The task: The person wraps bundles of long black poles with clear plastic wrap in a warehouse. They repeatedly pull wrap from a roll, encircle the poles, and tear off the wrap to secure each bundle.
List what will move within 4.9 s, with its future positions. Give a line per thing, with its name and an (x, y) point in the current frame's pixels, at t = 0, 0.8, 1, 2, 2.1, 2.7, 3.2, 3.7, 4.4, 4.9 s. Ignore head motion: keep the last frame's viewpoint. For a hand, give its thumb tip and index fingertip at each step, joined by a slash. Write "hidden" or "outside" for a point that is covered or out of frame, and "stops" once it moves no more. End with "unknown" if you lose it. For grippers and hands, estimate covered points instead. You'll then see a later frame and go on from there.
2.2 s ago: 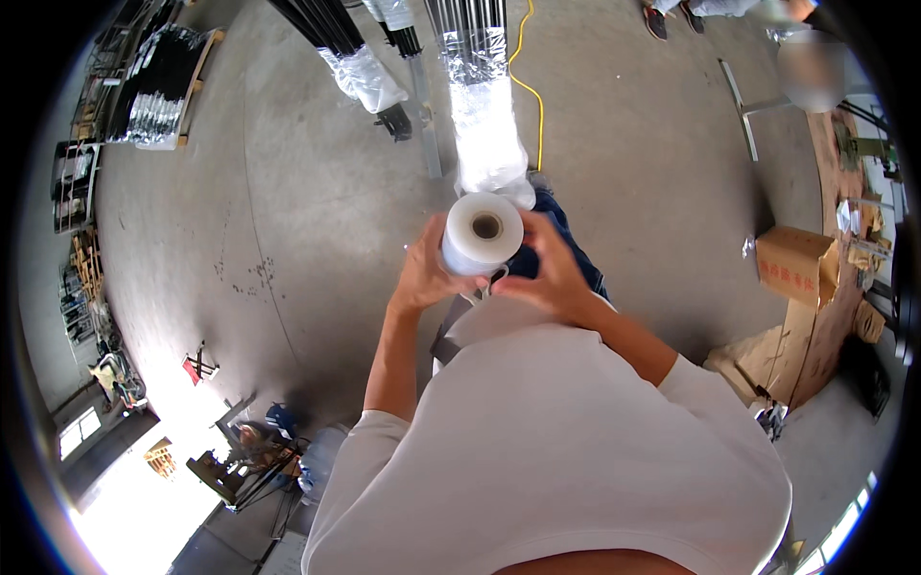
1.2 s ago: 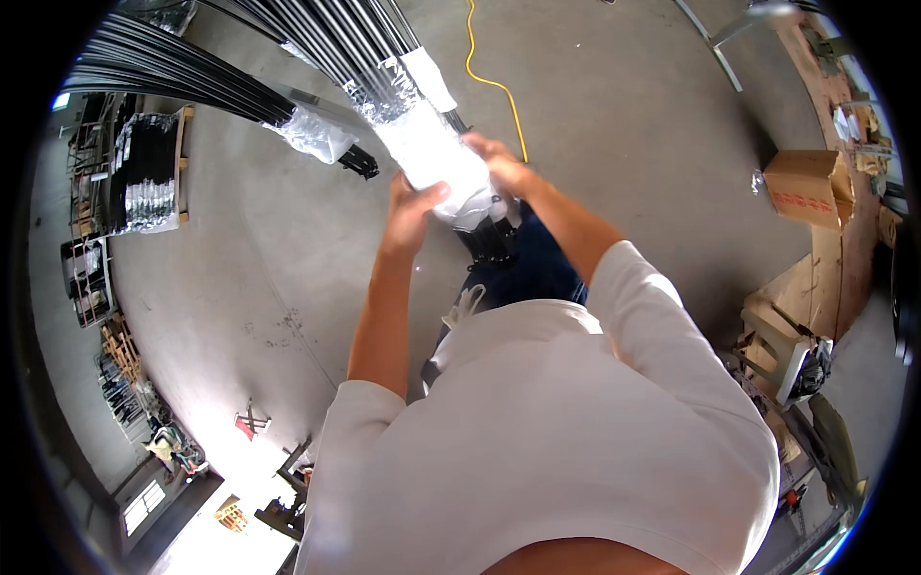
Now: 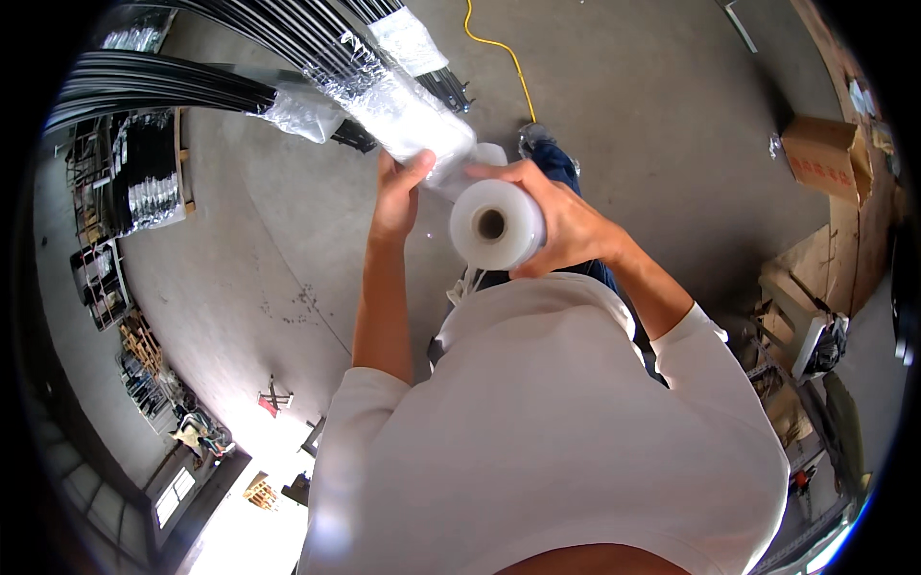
roll of clear plastic wrap: (497, 226) (514, 86) (468, 112) (389, 166) (392, 168) (373, 190) (446, 245) (557, 218) (406, 207) (404, 221)
bundle of long black poles: (360, 79) (372, 68) (362, 76) (374, 88) (374, 88) (355, 104) (368, 87) (382, 86) (379, 100) (414, 95)
left hand: (432, 154)/(422, 115) (469, 177)/(416, 121) (441, 191)/(409, 118) (398, 185)/(359, 150) (406, 185)/(367, 156) (387, 211)/(372, 178) (458, 287)/(420, 228) (440, 156)/(427, 114) (421, 213)/(360, 195) (425, 257)/(408, 220)
right hand: (516, 268)/(497, 183) (501, 110)/(510, 61) (462, 125)/(450, 95) (447, 134)/(425, 134) (451, 137)/(430, 140) (455, 218)/(438, 163) (451, 302)/(451, 212) (532, 248)/(554, 170) (419, 166)/(401, 175) (472, 154)/(454, 173)

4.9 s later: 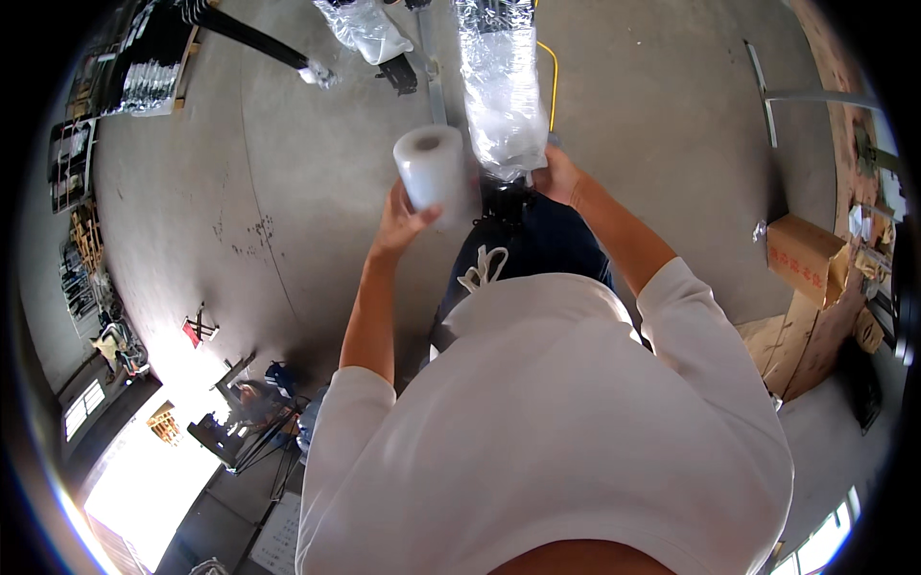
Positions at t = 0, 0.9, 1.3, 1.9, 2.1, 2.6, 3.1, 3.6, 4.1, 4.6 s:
roll of clear plastic wrap: (435, 174) (558, 249) (475, 155) (451, 202) (460, 236) (508, 271) (546, 257) (569, 177) (481, 290) (508, 260)
bundle of long black poles: (499, 57) (527, 70) (536, 80) (510, 111) (510, 111) (510, 111) (510, 111) (537, 95) (572, 94) (572, 94)
left hand: (447, 216)/(434, 175) (523, 181)/(521, 149) (531, 213)/(521, 162) (479, 226)/(435, 189) (477, 261)/(451, 215) (520, 309)/(486, 243) (507, 219)/(505, 180) (551, 235)/(526, 179) outside unknown
right hand: (523, 136)/(495, 146) (548, 277)/(570, 212) (513, 170)/(501, 151) (471, 176)/(450, 182) (493, 179)/(469, 193) (563, 291)/(553, 246) (537, 297)/(552, 226) (567, 171)/(557, 168) (488, 243)/(471, 235) (515, 245)/(494, 245)

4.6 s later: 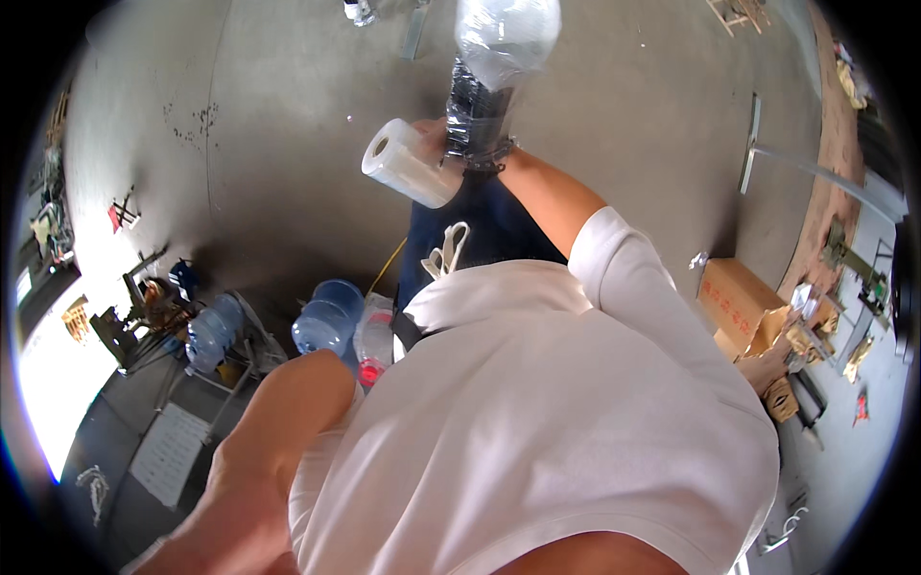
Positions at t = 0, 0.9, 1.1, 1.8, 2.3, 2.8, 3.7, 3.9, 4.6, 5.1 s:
roll of clear plastic wrap: (410, 164) (451, 198) (466, 197) (452, 180) (466, 170) (448, 207) (450, 179) (514, 122) (454, 176) (517, 177)
bundle of long black poles: (504, 36) (504, 36) (504, 36) (504, 36) (504, 36) (504, 36) (504, 36) outside outside outside
right hand: (421, 147)/(402, 147) (492, 127)/(477, 131) (530, 159)/(519, 172) outside (442, 205)/(478, 134) (458, 219)/(428, 169) (449, 201)/(419, 159) (519, 160)/(531, 101) (442, 135)/(422, 138) (543, 197)/(526, 159)

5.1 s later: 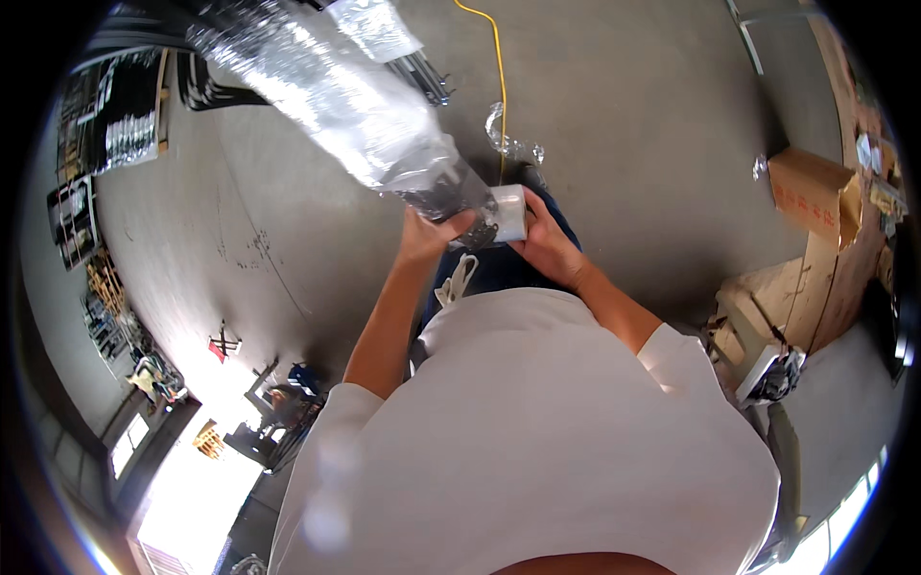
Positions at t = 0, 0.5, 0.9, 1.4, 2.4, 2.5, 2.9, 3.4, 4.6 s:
roll of clear plastic wrap: (502, 214) (519, 252) (454, 289) (368, 297) (377, 161) (373, 154) (423, 198) (443, 239) (451, 228)
bundle of long black poles: (317, 79) (252, 86) (230, 84) (244, 89) (265, 152) (255, 150) (215, 106) (239, 95) (290, 18)
left hand: (474, 214)/(454, 179) (421, 214)/(417, 186) (389, 213)/(368, 195) (399, 319)/(345, 283) (322, 227)/(335, 194) (334, 232)/(341, 196) (341, 224)/(344, 179) (343, 217)/(395, 184) (419, 180)/(432, 174)
right hand: (528, 225)/(507, 189) (547, 267)/(518, 209) (480, 310)/(446, 237) (419, 171)/(409, 183) (368, 151)/(386, 134) (364, 152)/(383, 133) (405, 201)/(442, 157) (453, 200)/(398, 212) (479, 200)/(421, 180)

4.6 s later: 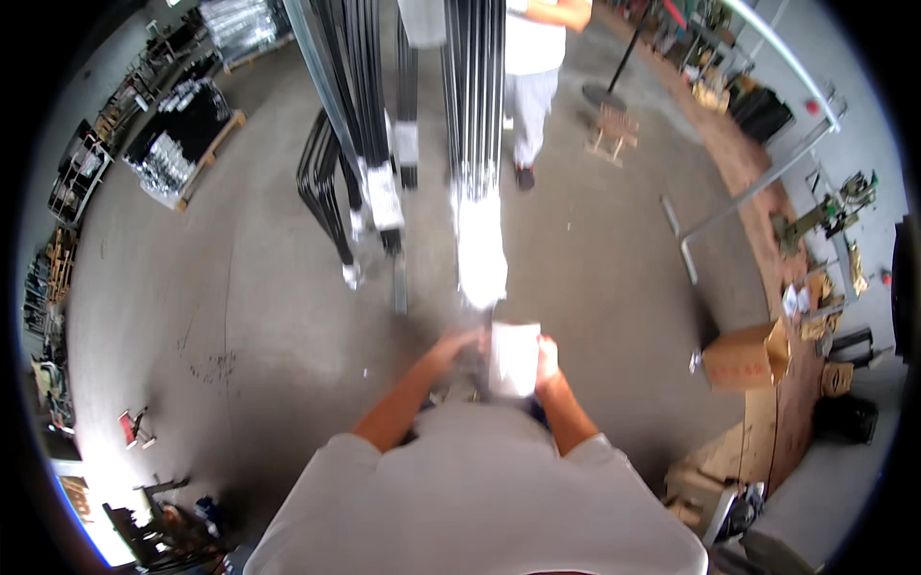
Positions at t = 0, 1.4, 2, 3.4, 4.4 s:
roll of clear plastic wrap: (514, 359) (377, 135) (389, 109) (371, 234) (440, 176)
bundle of long black poles: (476, 180) (371, 42) (388, 35) (362, 99) (420, 102)
left hand: (483, 330)/(489, 331) (386, 160)/(369, 150) (408, 168)/(380, 157) (341, 216)/(344, 220) (375, 170)/(378, 172)
right hand: (544, 336)/(495, 325) (391, 127)/(385, 105) (405, 97)/(406, 78) (390, 234)/(384, 231) (426, 179)/(455, 165)

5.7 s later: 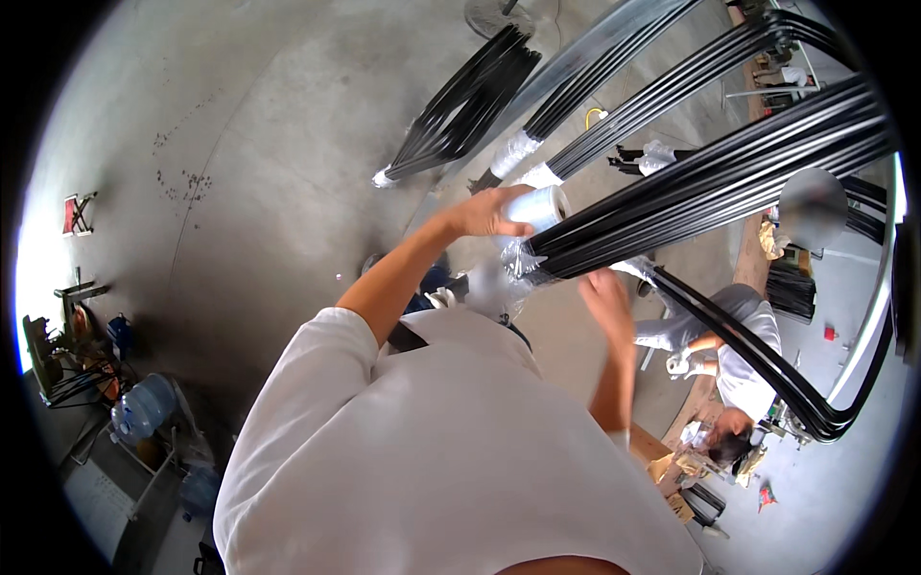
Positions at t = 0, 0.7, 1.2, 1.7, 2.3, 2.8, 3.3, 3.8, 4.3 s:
roll of clear plastic wrap: (532, 213) (504, 211) (516, 318) (533, 325) (481, 266) (444, 225) (445, 217) (418, 238) (397, 207)
bundle of long black poles: (676, 194) (698, 195) (691, 206) (691, 206) (634, 264) (588, 254) (588, 254) (588, 254) (600, 260)
left hand: (530, 234)/(537, 195) (503, 217)/(507, 197) (497, 342)/(512, 292) (496, 327)/(522, 296) (556, 281)/(557, 266) (446, 265)/(430, 207) (442, 260)/(448, 219) (397, 274)/(420, 220) (381, 239)/(395, 183)
right hand: (577, 277)/(579, 269) (552, 261)/(550, 248) (563, 248)/(561, 245) (535, 330)/(557, 310) (530, 271)/(536, 247) (474, 226)/(461, 208) (503, 288)/(489, 263) (437, 305)/(406, 306) (451, 316)/(443, 320)

